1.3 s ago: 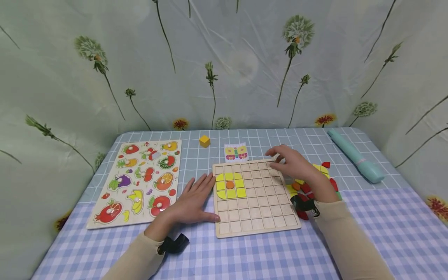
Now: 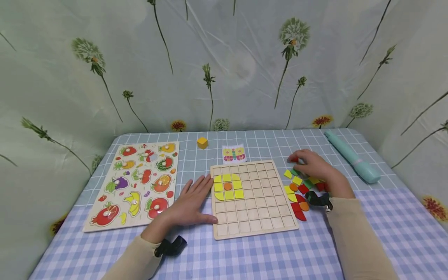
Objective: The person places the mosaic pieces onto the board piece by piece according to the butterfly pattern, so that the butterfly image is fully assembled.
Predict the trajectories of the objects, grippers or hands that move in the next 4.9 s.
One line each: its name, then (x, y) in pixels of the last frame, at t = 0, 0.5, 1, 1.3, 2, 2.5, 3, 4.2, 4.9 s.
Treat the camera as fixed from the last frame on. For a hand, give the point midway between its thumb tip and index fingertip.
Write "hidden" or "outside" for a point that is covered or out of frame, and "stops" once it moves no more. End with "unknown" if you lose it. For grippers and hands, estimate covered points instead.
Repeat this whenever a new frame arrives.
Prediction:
orange round mosaic piece: (304, 167) (304, 167) (303, 166) (301, 165) (278, 160) (264, 164) (254, 170) (245, 176) (245, 176)
right hand: (290, 165) (301, 170) (300, 168) (298, 166) (275, 158) (262, 164) (252, 171) (244, 177) (255, 171)

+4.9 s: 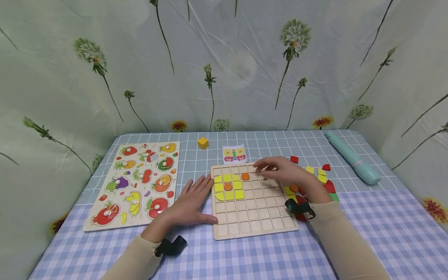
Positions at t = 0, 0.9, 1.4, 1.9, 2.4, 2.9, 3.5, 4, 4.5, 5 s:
yellow quarter-circle mosaic piece: (288, 175) (288, 175) (287, 173) (283, 171) (275, 168) (265, 167) (256, 173) (254, 177) stops
right hand: (255, 171) (283, 172) (286, 175) (281, 172) (272, 167) (262, 168) (254, 172) (253, 175) stops

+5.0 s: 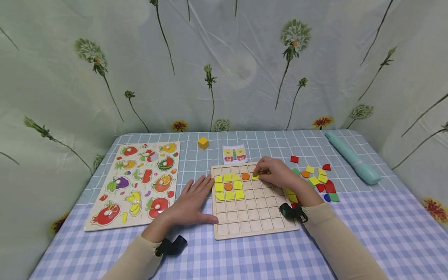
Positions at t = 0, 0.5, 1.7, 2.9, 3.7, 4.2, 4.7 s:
yellow square mosaic piece: hidden hidden (296, 180) (279, 170) (266, 172) stops
right hand: (255, 178) (266, 170) (294, 183) (276, 170) (263, 174) stops

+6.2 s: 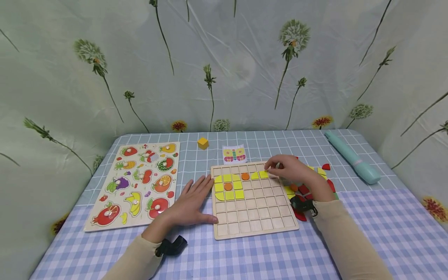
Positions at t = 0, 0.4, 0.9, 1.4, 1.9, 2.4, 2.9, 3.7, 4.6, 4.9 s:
yellow rounded-corner mosaic piece: (321, 172) hidden hidden hidden (320, 171) (318, 169) (312, 165) (296, 162) (275, 169) (272, 171)
right hand: (265, 172) (280, 168) (297, 164) (312, 166) (317, 172) (314, 170) (309, 164) (291, 161) (271, 167) (269, 170)

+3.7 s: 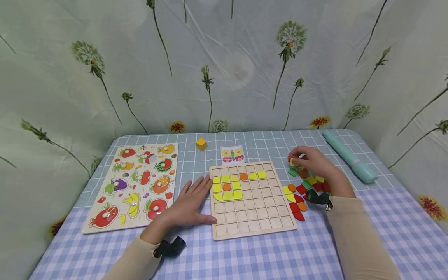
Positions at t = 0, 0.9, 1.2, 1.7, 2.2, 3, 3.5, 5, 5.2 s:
yellow rounded-corner mosaic piece: (294, 162) (273, 169) (270, 171) stops
right hand: (289, 161) (269, 168) (267, 170) (265, 173) (266, 173) (280, 164) (299, 171) (307, 181) (303, 176)

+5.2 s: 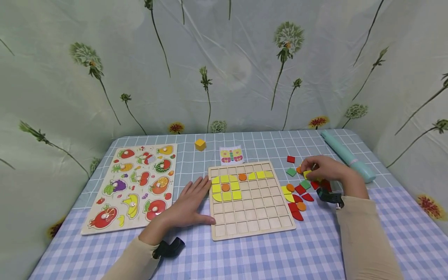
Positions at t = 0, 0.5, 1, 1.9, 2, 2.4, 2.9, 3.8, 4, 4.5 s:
yellow square mosaic piece: (307, 174) (291, 169) (278, 168) (257, 178) (256, 180) (254, 184) stops
right hand: (302, 176) (289, 169) (275, 167) (255, 178) (254, 179) (250, 183) (251, 183) (276, 164) (283, 162) (301, 163)

